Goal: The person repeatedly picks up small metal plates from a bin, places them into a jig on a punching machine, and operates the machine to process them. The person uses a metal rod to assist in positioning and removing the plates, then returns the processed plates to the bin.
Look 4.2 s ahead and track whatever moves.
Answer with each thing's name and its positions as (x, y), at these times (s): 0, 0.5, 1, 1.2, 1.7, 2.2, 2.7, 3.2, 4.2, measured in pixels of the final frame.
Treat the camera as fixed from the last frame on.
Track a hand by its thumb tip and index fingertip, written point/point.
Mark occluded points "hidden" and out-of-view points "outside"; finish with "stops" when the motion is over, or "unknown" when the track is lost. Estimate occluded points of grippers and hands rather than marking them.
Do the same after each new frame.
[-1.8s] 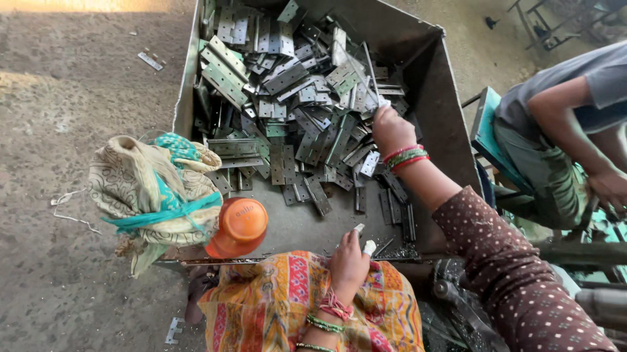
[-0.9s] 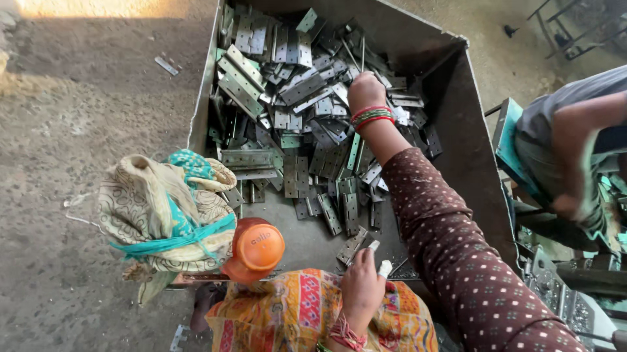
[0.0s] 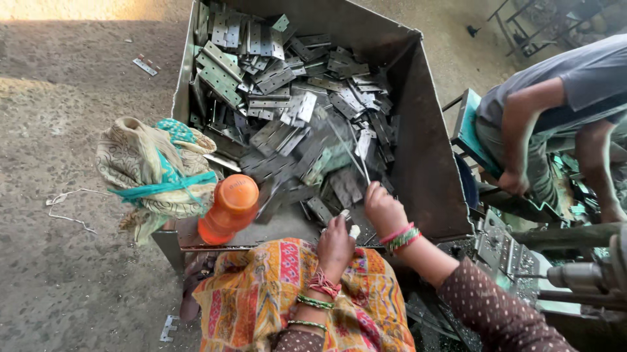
bent metal hook rod: (351, 152) (388, 174) (346, 94) (343, 99) (362, 154) (383, 196) (418, 162) (461, 148) (429, 150)
metal machine lever: hidden hidden hidden hidden hidden hidden hidden (474, 309) (486, 343)
left hand: (348, 234)/(342, 215) (350, 231)/(338, 215) (346, 229)/(336, 213) (344, 230)/(336, 213) (342, 227)/(332, 212) (341, 224)/(331, 209) (337, 223)/(326, 209) (337, 221)/(326, 206) (322, 211)/(333, 196)
right hand: (375, 191)/(380, 184) (421, 226)/(421, 221) (353, 117)/(356, 118) (352, 131)/(358, 125) (383, 195)/(388, 190) (411, 236)/(412, 235) (453, 226)/(452, 206) (499, 184)/(499, 175) outside

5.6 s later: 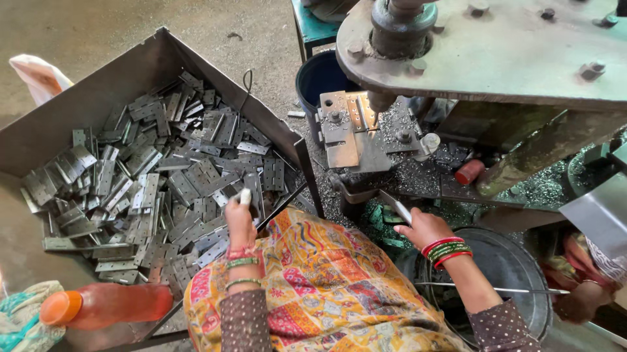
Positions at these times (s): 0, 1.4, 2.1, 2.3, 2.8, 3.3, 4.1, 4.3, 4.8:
metal machine lever: (394, 203) (389, 203) (389, 204) (388, 217) (388, 207) (385, 205) (385, 223) (387, 207) (389, 209)
steel hinge plate: (360, 112) (360, 112) (356, 104) (355, 105) (354, 103) (352, 96) hidden hidden hidden
steel hinge plate: (235, 196) (368, 150) (364, 143) (362, 143) (361, 140) (358, 129) (357, 123) stops
left hand: (244, 192)/(246, 191) (377, 174)/(359, 153) (370, 163)/(360, 152) (369, 158)/(360, 148) (366, 159)/(358, 151) (363, 154)/(360, 146) (359, 149)/(357, 145) (362, 150)/(357, 153) (358, 152)/(354, 158)
right hand: (395, 227)/(414, 223) (390, 230)/(410, 220) (388, 224)/(408, 220) (389, 234)/(402, 232) (392, 230)/(405, 224) (387, 227)/(404, 221) (384, 242)/(399, 236) (390, 231)/(409, 226) (391, 225)/(406, 223)

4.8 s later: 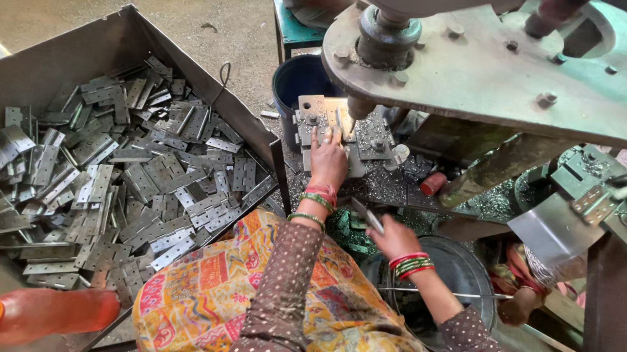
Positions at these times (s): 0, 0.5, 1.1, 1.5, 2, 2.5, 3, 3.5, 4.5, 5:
metal machine lever: (368, 216) (370, 212) (370, 211) (368, 212) (362, 230) (362, 226) (361, 229) (368, 229) (369, 206) (370, 215)
steel hinge plate: (338, 127) (343, 157) (327, 147) (346, 153) (341, 150) (342, 136) (337, 130) (340, 119) stops
steel hinge plate: hidden hidden hidden hidden hidden hidden hidden hidden (198, 195) (294, 137)
left hand: (340, 159)/(336, 164) (355, 178)/(355, 170) (323, 162)/(313, 147) (348, 168)/(343, 150) (349, 167)/(338, 151) (343, 160)/(339, 151) (341, 155)/(337, 152) (347, 149)/(345, 139) (215, 201)/(211, 191) (298, 150)/(299, 136)
right hand: (370, 232)/(384, 230) (383, 210)/(392, 198) (382, 212)/(391, 201) (381, 214)/(390, 204) (361, 252)/(374, 237) (363, 245)/(376, 241) (362, 245)/(375, 241) (368, 244)/(381, 241) (376, 216)/(387, 209) (373, 224)/(381, 216)

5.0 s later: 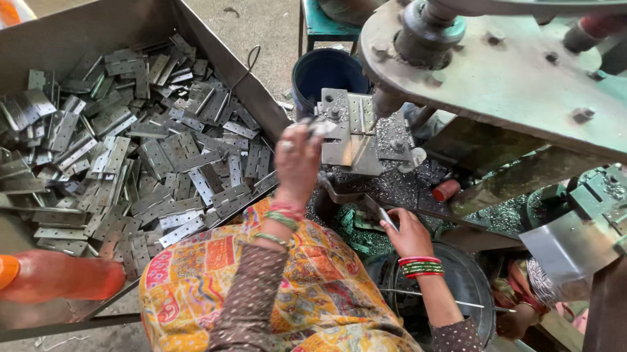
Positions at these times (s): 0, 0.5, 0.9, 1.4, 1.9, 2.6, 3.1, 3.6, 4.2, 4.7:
metal machine lever: (380, 212) (382, 215) (371, 226) (373, 224) (376, 220) (370, 229) (385, 207) (379, 207) (376, 208) (374, 218)
steel hinge plate: (361, 114) (361, 114) (358, 103) (356, 97) hidden hidden hidden hidden hidden hidden
steel hinge plate: (313, 128) (364, 157) (360, 141) (360, 131) (359, 127) (357, 115) (371, 163) (352, 147) (362, 146) (360, 148)
left hand: (316, 141)/(318, 127) (364, 183)/(358, 162) (358, 161)/(354, 143) (361, 152)/(356, 152) (358, 147)/(355, 144) (356, 143)/(354, 142) (366, 188)/(367, 175) (362, 164)/(367, 145) (364, 166)/(358, 147) (360, 163)/(355, 147)
right hand: (383, 221)/(391, 214) (381, 222)/(390, 214) (369, 246)/(382, 239) (370, 240)/(387, 236) (374, 238)/(390, 235) (367, 244)/(380, 242) (390, 211)/(403, 200) (392, 212)/(405, 200) (386, 219)/(398, 207) (371, 237)/(388, 231)

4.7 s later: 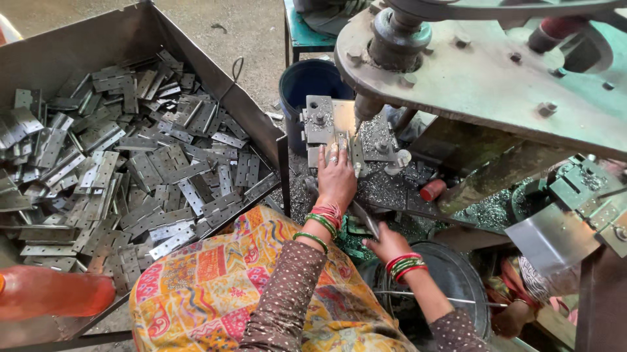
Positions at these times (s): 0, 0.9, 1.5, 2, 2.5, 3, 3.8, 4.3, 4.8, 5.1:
metal machine lever: (366, 219) (363, 231) (364, 235) (368, 234) (369, 210) (370, 213) (370, 218) (364, 228) (364, 231) (368, 214)
steel hinge plate: (349, 150) (347, 140) (345, 137) (347, 115) (345, 116) (345, 116) (345, 116) (344, 109) (344, 105) (343, 97)
steel hinge plate: hidden hidden hidden hidden hidden (219, 196) (348, 160) (346, 144) (346, 139) (346, 128)
left hand: (349, 165)/(344, 149) (349, 162)/(344, 151) (350, 159)/(343, 152) (352, 151)/(350, 144) (223, 188)/(216, 171) (230, 197)/(232, 191) (363, 187)/(348, 169) (353, 164)/(342, 151) (348, 157)/(344, 150) (344, 151)/(344, 144)
right hand: (365, 238)/(381, 232) (363, 246)/(376, 244) (360, 253)/(374, 249) (366, 247)/(378, 245) (369, 229)/(387, 227) (367, 231)/(385, 228) (362, 235)/(382, 232) (360, 247)/(373, 245) (364, 248)/(377, 247) (368, 237)/(385, 235)

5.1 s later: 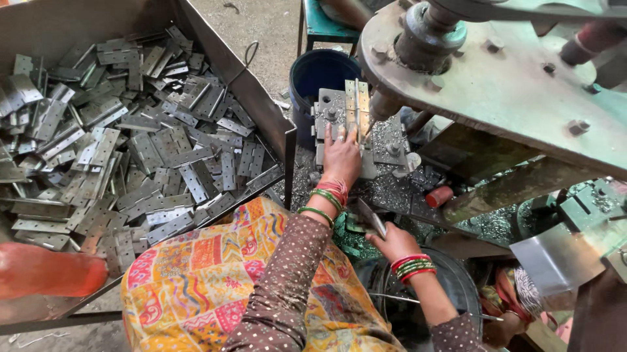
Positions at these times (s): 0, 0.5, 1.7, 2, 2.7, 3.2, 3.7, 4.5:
metal machine lever: (371, 217) (372, 217) (372, 217) (372, 218) (366, 236) (366, 231) (369, 228) (371, 224)
steel hinge plate: (358, 129) (357, 122) (360, 149) (353, 148) (359, 149) (359, 140) (356, 134) (361, 109)
left hand: (354, 152)/(354, 145) (355, 152)/(352, 150) (373, 159)/(372, 153) (355, 162)/(345, 140) (356, 170)/(354, 152) (357, 157)/(354, 153) (356, 155)/(352, 152) (357, 164)/(356, 161)
right hand: (370, 241)/(387, 239) (370, 240)/(388, 238) (369, 235)/(386, 237) (369, 234)/(387, 236) (363, 249)/(375, 249) (364, 248)/(377, 251) (367, 245)/(383, 247) (365, 244)/(378, 245)

